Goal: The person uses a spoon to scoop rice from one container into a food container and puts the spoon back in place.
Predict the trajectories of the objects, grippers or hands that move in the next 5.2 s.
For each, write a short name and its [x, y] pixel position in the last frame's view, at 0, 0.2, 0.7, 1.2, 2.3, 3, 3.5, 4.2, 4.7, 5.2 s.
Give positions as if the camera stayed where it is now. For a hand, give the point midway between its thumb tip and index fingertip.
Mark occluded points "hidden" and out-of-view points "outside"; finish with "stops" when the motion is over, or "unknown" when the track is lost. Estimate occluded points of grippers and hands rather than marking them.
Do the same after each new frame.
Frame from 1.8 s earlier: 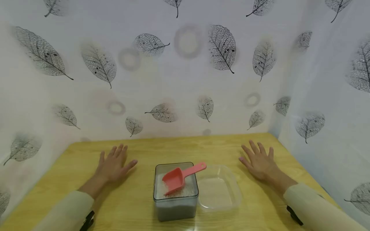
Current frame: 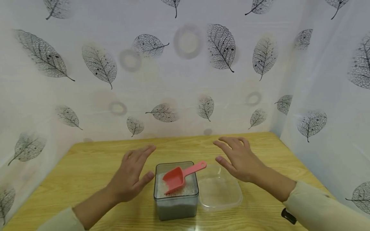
pink plastic scoop: [178, 177] [178, 177] [178, 177] [178, 177] [178, 177] [176, 168] [176, 164] [173, 164] [175, 156] [176, 159]
gray square rice container: [176, 192] [176, 192] [177, 192] [177, 191] [180, 177] stops
clear plastic food container: [220, 189] [220, 189] [220, 189] [218, 191] [216, 176] stops
left hand: [154, 159] [156, 166] [165, 191] [167, 191] [170, 176] stops
right hand: [214, 151] [209, 153] [201, 160] [202, 165] [200, 157] [195, 154] [189, 161] [187, 157] [195, 144] [193, 149]

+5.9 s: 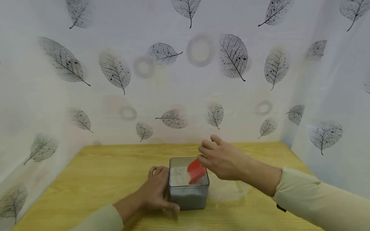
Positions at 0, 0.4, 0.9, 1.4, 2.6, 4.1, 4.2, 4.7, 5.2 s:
pink plastic scoop: [198, 169] [198, 170] [196, 169] [194, 172] [190, 174] [199, 163] [201, 161] [216, 155] [226, 159]
right hand: [205, 162] [207, 163] [203, 162] [203, 167] [194, 174] [211, 163] [214, 159] [228, 156] [236, 161]

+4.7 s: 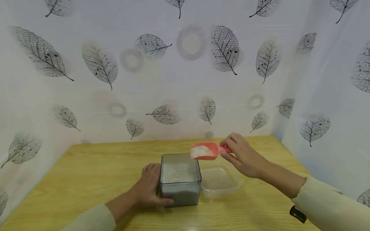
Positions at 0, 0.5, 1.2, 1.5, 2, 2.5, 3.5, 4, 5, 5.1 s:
pink plastic scoop: [208, 151] [218, 155] [218, 166] [218, 165] [221, 165] [224, 164] [221, 141] [202, 153] [182, 166] [181, 166]
right hand: [220, 152] [228, 156] [228, 166] [227, 165] [230, 164] [233, 163] [233, 142] [213, 152] [189, 161] [187, 163]

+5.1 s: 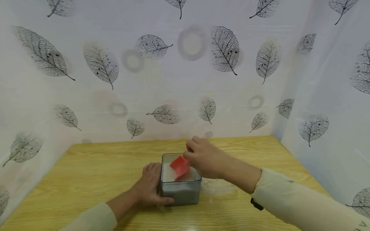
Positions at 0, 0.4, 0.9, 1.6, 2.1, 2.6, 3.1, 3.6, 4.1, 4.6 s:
pink plastic scoop: [182, 166] [179, 170] [179, 170] [179, 164] [186, 159] [199, 149] [226, 149] [234, 157] [237, 158] [240, 157]
right hand: [188, 163] [184, 170] [186, 166] [189, 162] [196, 158] [210, 149] [236, 149] [244, 158] [247, 158] [250, 155]

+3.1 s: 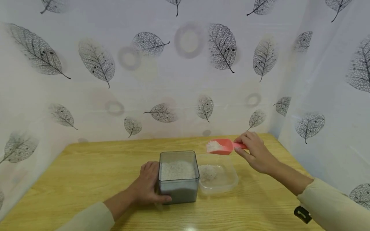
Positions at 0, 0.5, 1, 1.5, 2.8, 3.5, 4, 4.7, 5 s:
pink plastic scoop: [223, 147] [232, 155] [235, 156] [238, 155] [234, 144] [201, 148] [190, 156] [190, 168] [189, 170]
right hand: [234, 147] [242, 156] [244, 155] [248, 153] [244, 143] [211, 145] [196, 146] [192, 158] [192, 163]

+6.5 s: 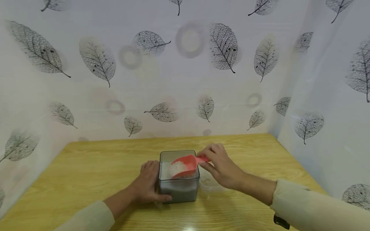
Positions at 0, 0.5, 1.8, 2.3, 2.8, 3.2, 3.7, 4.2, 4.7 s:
pink plastic scoop: [187, 166] [196, 152] [217, 174] [220, 174] [223, 169] [215, 142] [186, 160] [176, 170] [177, 168]
right hand: [198, 161] [209, 151] [226, 171] [227, 171] [231, 163] [226, 140] [192, 155] [180, 167] [183, 165]

